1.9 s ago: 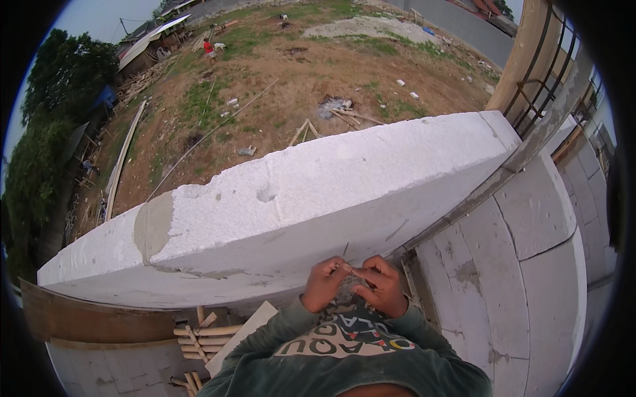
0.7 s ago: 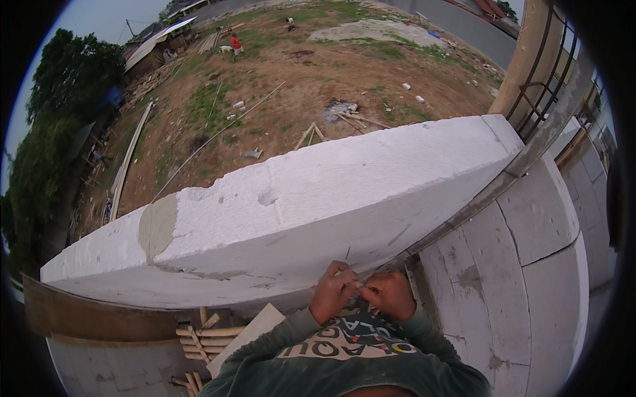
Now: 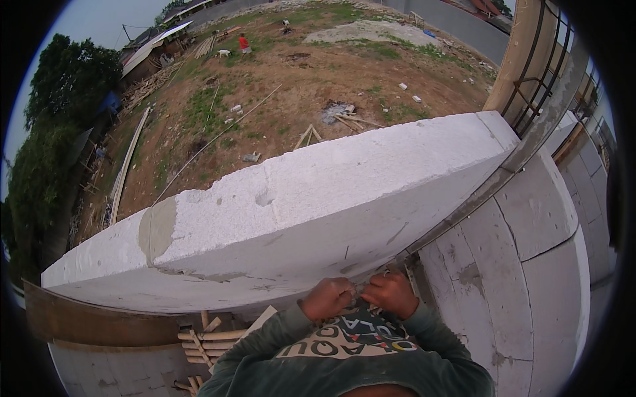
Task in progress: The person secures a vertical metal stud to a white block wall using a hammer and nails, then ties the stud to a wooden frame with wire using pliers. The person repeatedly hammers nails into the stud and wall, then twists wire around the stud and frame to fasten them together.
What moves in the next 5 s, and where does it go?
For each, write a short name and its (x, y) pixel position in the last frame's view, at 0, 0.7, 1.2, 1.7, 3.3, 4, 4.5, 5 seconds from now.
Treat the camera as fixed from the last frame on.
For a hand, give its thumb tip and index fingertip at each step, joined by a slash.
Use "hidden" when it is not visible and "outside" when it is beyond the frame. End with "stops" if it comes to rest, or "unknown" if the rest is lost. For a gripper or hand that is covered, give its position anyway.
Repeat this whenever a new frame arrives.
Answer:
left hand: (352, 295)/(351, 292) (354, 281)/(355, 287) (356, 288)/(356, 293) (356, 293)/(353, 299) (356, 291)/(352, 291) (357, 284)/(353, 293) (359, 300)/(361, 288) (356, 300)/(352, 297)
right hand: (366, 296)/(372, 293) (366, 284)/(362, 275) (371, 290)/(366, 293) (365, 303)/(368, 300) (363, 293)/(358, 300) (365, 287)/(363, 285) (369, 287)/(365, 290) (369, 298)/(363, 299)

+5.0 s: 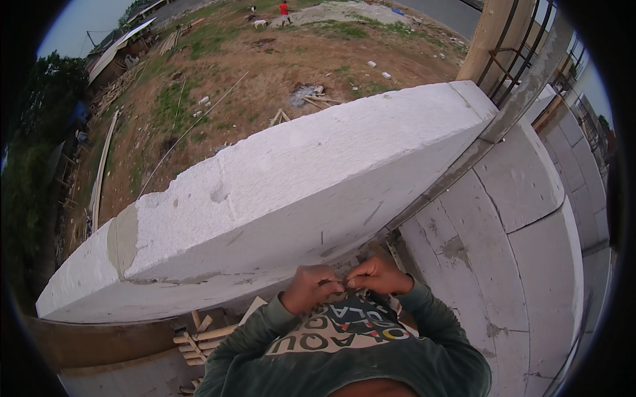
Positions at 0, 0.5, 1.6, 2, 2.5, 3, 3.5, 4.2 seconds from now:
thin doubled tie wire: (344, 281) (339, 280) (343, 280) (340, 274) (341, 268) (347, 270) (446, 234) (557, 227)
left hand: (339, 286)/(333, 283) (335, 278)/(333, 281) (337, 292)/(339, 285) (338, 283)/(335, 280) (334, 269)/(336, 266) (338, 274)/(341, 269) (392, 255)/(385, 254) (501, 247)/(483, 264)
right hand: (352, 283)/(346, 284) (348, 283)/(348, 284) (349, 283)/(345, 287) (348, 278)/(341, 277) (351, 274)/(345, 272) (361, 276)/(355, 268) (489, 273)/(488, 268) unknown

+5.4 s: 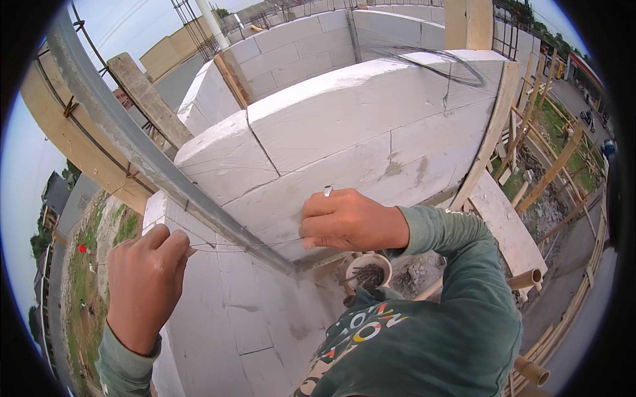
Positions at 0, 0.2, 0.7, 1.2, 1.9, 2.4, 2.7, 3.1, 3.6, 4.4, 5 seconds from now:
thin doubled tie wire: (246, 247) (267, 214) (362, 226) (380, 232) (392, 210) (392, 202) (401, 200) (393, 208) (425, 182) (429, 178) (425, 213)
left hand: (184, 250)/(173, 253) (207, 239)/(201, 240) (301, 220)/(307, 215) (344, 198)/(347, 193) (320, 168)/(312, 166) (308, 156)/(302, 153) (339, 180)/(337, 176) (353, 156)/(351, 155) (338, 175)/(338, 174) (333, 199)/(330, 199) (329, 250)/(331, 242)
right hand: (307, 249)/(306, 238) (312, 192)/(315, 186) (403, 237)/(400, 237) (407, 269)/(413, 266) (438, 240)/(445, 242) (451, 220)/(455, 218) (452, 220)/(450, 219) (420, 253)/(417, 250) (489, 195)/(496, 192) (500, 174)/(501, 172) (484, 187)/(477, 188)

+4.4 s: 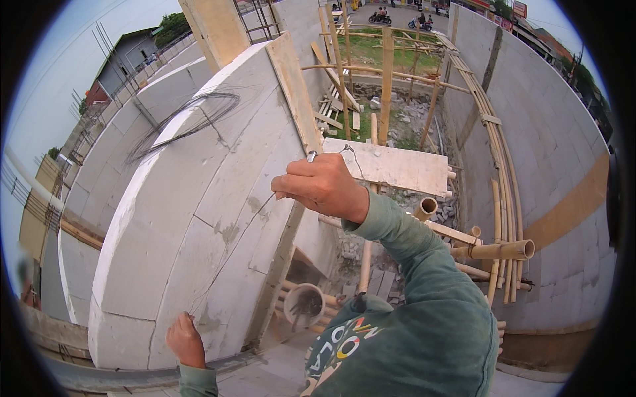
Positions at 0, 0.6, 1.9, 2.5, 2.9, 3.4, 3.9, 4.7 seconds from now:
thin doubled tie wire: (232, 252) (258, 277) (232, 245) (209, 216) (175, 291) (237, 263) (172, 309) (194, 239)
left hand: (193, 317)/(191, 319) (225, 355)/(219, 350) (144, 323)/(134, 331) (114, 310)/(109, 299) unknown
right hand: (285, 194)/(284, 192) (286, 211)/(286, 213) (301, 184)/(300, 191) (309, 147)/(307, 145) (308, 257)/(308, 258) (312, 153)/(316, 160) (322, 292)/(325, 287) (352, 179)/(348, 184)

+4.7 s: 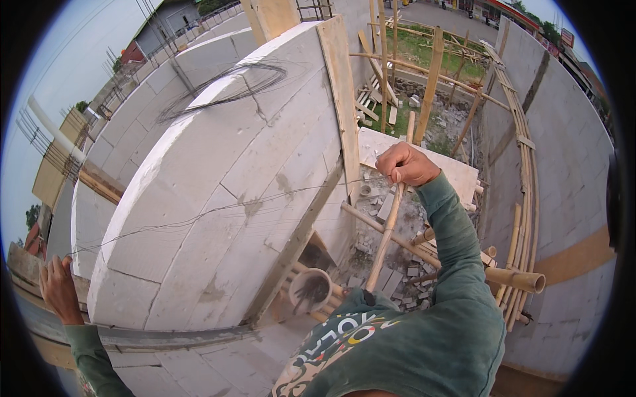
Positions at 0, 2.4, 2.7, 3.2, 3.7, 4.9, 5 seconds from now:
thin doubled tie wire: (219, 209) (195, 278) (208, 216) (115, 211) (139, 236) (121, 251) (123, 251)
left hand: (61, 258)/(54, 259) (46, 288)/(41, 294) (84, 315)/(76, 321) unknown
right hand: (392, 175)/(385, 180) (351, 278)/(355, 274) (369, 126)/(376, 139) (273, 190)/(273, 200) (135, 97)/(138, 99) (39, 228)/(40, 233) (41, 230)/(42, 235)

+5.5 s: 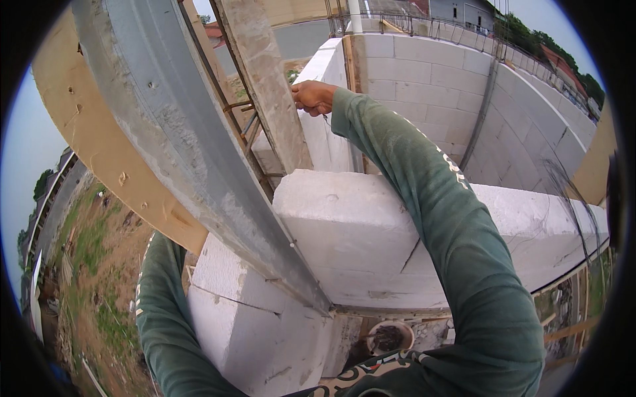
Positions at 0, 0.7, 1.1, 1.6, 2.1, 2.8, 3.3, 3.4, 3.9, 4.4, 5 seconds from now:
thin doubled tie wire: (326, 121) (373, 165) (338, 129) (361, 133) (333, 114) (363, 153) (341, 237) (335, 240) (264, 297) (305, 247) (345, 125)
left hand: (162, 170)/(159, 167) (174, 198)/(172, 202) (148, 235)/(148, 245) (141, 316)/(145, 302) (127, 356)/(130, 350) (307, 314)/(314, 317) (310, 333)/(320, 336) (313, 334)/(322, 336) (320, 329)/(310, 326) (241, 278)/(255, 271) (207, 325)/(211, 319)
right hand: (291, 100)/(277, 101) (316, 140)/(325, 139) (382, 149)/(380, 150) (393, 119)/(392, 122) (341, 116)/(340, 120) (404, 140)/(405, 149) (346, 279)/(341, 288) (328, 290)/(327, 300) (296, 308)/(297, 315) (316, 309)/(308, 317) (366, 105)/(359, 81)

